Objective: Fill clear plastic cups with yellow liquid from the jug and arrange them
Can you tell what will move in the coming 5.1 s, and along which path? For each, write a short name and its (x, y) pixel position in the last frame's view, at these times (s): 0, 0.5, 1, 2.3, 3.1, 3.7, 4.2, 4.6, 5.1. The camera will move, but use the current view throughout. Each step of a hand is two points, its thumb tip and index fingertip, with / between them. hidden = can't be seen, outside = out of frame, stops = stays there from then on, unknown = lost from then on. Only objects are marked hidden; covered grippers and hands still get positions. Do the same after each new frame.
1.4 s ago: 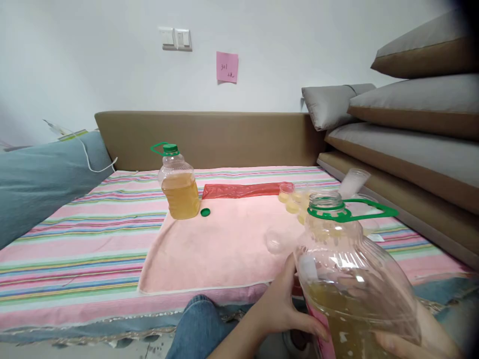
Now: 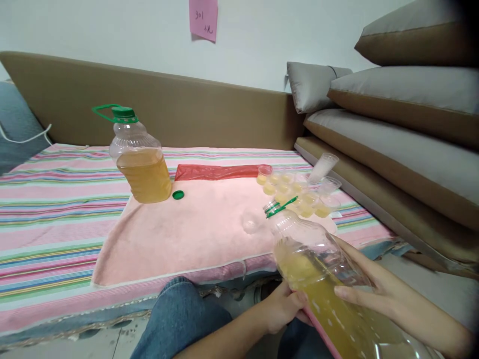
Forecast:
left hand: (303, 298)/(318, 282) (299, 291)/(317, 281) (298, 289)/(321, 279) (297, 290)/(332, 283) (294, 287)/(335, 283) (294, 283)/(332, 280) (293, 284)/(331, 278) (292, 285)/(333, 279) (292, 286)/(328, 272)
right hand: (333, 281)/(324, 233) (325, 277)/(317, 231) (322, 275)/(310, 232) unknown

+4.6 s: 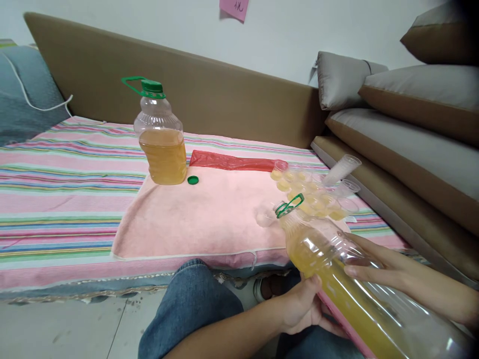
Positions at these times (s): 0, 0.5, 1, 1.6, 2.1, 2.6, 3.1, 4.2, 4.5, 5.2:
large uncapped plastic jug with green handle: (354, 280) (353, 278) (353, 278) (353, 278) (353, 278) (353, 277) (346, 270) (216, 223) (168, 189) (149, 177)
left hand: (314, 278)/(351, 279) (315, 279)/(347, 271) (315, 277)/(344, 270) (313, 279)/(350, 271) (313, 278)/(346, 270) (311, 276)/(351, 278) (307, 269)/(339, 267) (182, 245)/(201, 207) (113, 216)/(143, 195) (136, 206)/(124, 199)
right hand: (341, 262)/(323, 232) (341, 263)/(326, 230) (339, 261)/(324, 230) (339, 262)/(326, 229) (339, 261)/(324, 229) (339, 260)/(323, 230) (337, 256)/(328, 222) (215, 263)/(254, 191) (169, 229)/(206, 163) (152, 201)/(180, 156)

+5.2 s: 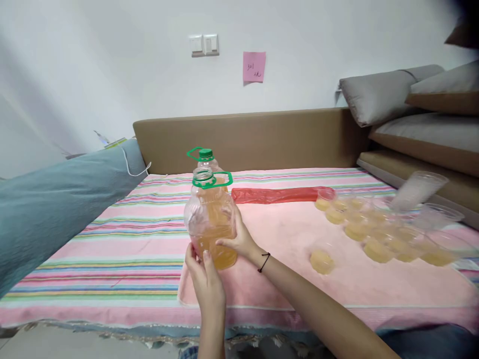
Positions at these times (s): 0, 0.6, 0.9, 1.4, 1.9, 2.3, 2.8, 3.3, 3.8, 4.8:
clear plastic cup: (322, 259) (322, 259) (322, 259) (325, 250) (321, 223) (312, 195) (312, 194) (311, 194) (315, 192) (315, 192)
right hand: (215, 245)/(231, 199) (351, 237)/(348, 220) (354, 240)/(346, 237) (355, 248)/(343, 243) (354, 252)/(341, 247) (347, 251)/(335, 247) (336, 261)/(325, 246) (341, 259)/(330, 244) (344, 254)/(332, 242) (472, 244)/(454, 257)

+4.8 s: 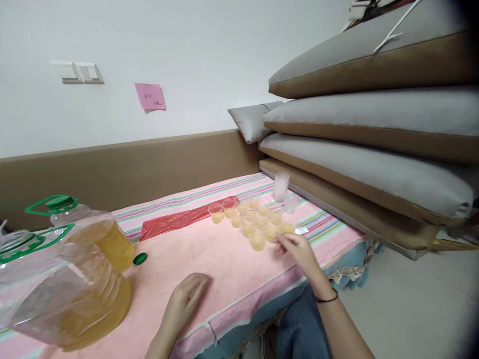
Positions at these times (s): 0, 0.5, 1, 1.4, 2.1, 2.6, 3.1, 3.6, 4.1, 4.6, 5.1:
clear plastic cup: (291, 203) (291, 203) (292, 203) (291, 202) (295, 195) (296, 194) (267, 191) (223, 266) (218, 272) stops
left hand: (206, 282)/(211, 283) (200, 278)/(216, 273) (197, 277)/(211, 271) (199, 275)/(212, 269) (201, 278)/(210, 267) (199, 278)/(209, 266) (198, 276)/(211, 279) (186, 284)/(194, 272) (184, 289)/(188, 276) (193, 300)/(201, 278) (191, 298)/(198, 277)
right hand: (277, 235)/(275, 246) (297, 200)/(300, 194) (290, 200)/(294, 188) (290, 201)/(294, 186) (293, 193)/(299, 176) (294, 193)/(300, 176) (266, 191)/(269, 163) (222, 271)/(217, 235) (217, 282)/(213, 246) stops

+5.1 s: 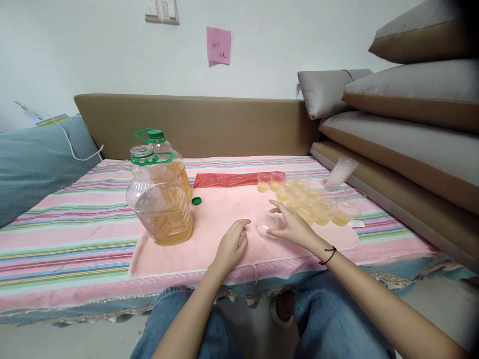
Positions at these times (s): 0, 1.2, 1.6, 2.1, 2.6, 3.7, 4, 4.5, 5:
large uncapped plastic jug with green handle: (159, 199) (159, 199) (159, 199) (162, 205) (172, 198) (339, 280) (338, 285) (339, 289) (340, 290)
left hand: (244, 237)/(252, 223) (201, 223)/(196, 213) (118, 229)/(117, 222) (125, 222)/(137, 212) (115, 223)/(134, 209) (309, 323)/(308, 251) (314, 343)/(319, 264) (317, 299)/(315, 261) (311, 296)/(323, 282)
right hand: (268, 231)/(268, 201) (243, 218)/(236, 207) (189, 229)/(190, 203) (153, 228)/(171, 190) (156, 218)/(178, 184) (353, 293)/(347, 249) (358, 297)/(351, 248) (349, 293)/(346, 245) (342, 281)/(335, 242)

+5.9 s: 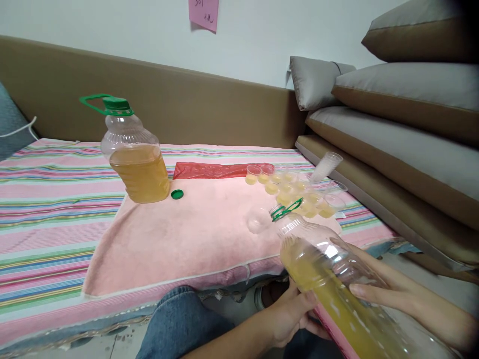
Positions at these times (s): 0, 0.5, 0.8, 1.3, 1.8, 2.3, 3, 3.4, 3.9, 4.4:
left hand: (313, 296)/(326, 279) (308, 291)/(329, 279) (309, 291)/(329, 278) (305, 288)/(331, 282) (304, 283)/(331, 281) (302, 284)/(333, 280) stops
right hand: (348, 282)/(329, 237) (341, 275)/(322, 238) (341, 273)/(322, 238) (338, 271)/(323, 237) (335, 268)/(323, 236) (335, 268)/(321, 238) (333, 266)/(316, 238) stops

